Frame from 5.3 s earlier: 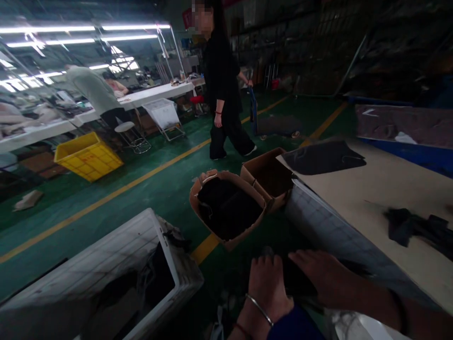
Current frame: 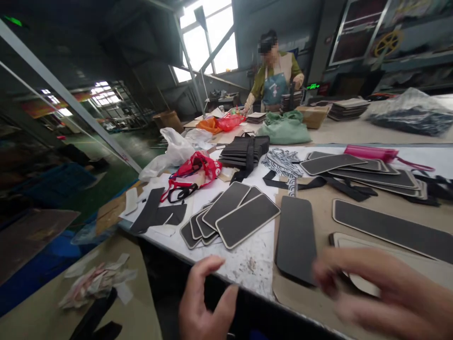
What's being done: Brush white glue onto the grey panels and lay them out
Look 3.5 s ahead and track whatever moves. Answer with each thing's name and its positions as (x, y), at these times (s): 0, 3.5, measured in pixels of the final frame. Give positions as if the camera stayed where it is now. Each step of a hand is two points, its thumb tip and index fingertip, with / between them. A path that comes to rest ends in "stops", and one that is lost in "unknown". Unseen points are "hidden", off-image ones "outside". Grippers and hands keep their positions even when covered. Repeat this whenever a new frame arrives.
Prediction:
stack of grey panels: (230, 214) (224, 189)
left hand: (228, 287)/(208, 263) (208, 221)/(189, 208)
right hand: (331, 286)/(314, 263) (250, 189)/(247, 188)

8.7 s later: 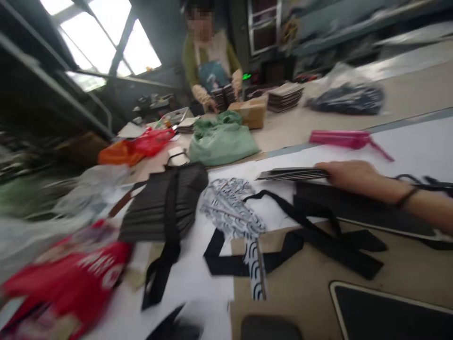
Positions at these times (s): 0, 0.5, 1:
bunch of white-edged grey panels: (297, 174) (285, 253) hidden

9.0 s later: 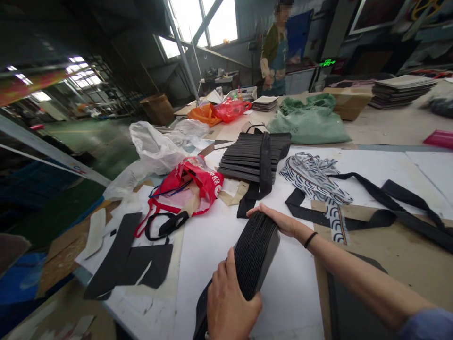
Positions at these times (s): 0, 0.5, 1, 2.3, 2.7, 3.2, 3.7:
stack of grey panels: (251, 257) (238, 275) (230, 283) (239, 276) (240, 277) (244, 288) (241, 288)
left hand: (248, 293)/(230, 251) outside/(203, 286) outside/(176, 319) (222, 332)/(188, 305) (222, 334)/(192, 309) outside/(195, 315) outside/(202, 308)
right hand: (259, 203)/(247, 215) (248, 227)/(250, 221) (250, 225)/(253, 224) (264, 216)/(261, 225) (282, 270)/(256, 233) (278, 256)/(257, 237) (273, 252)/(258, 235)

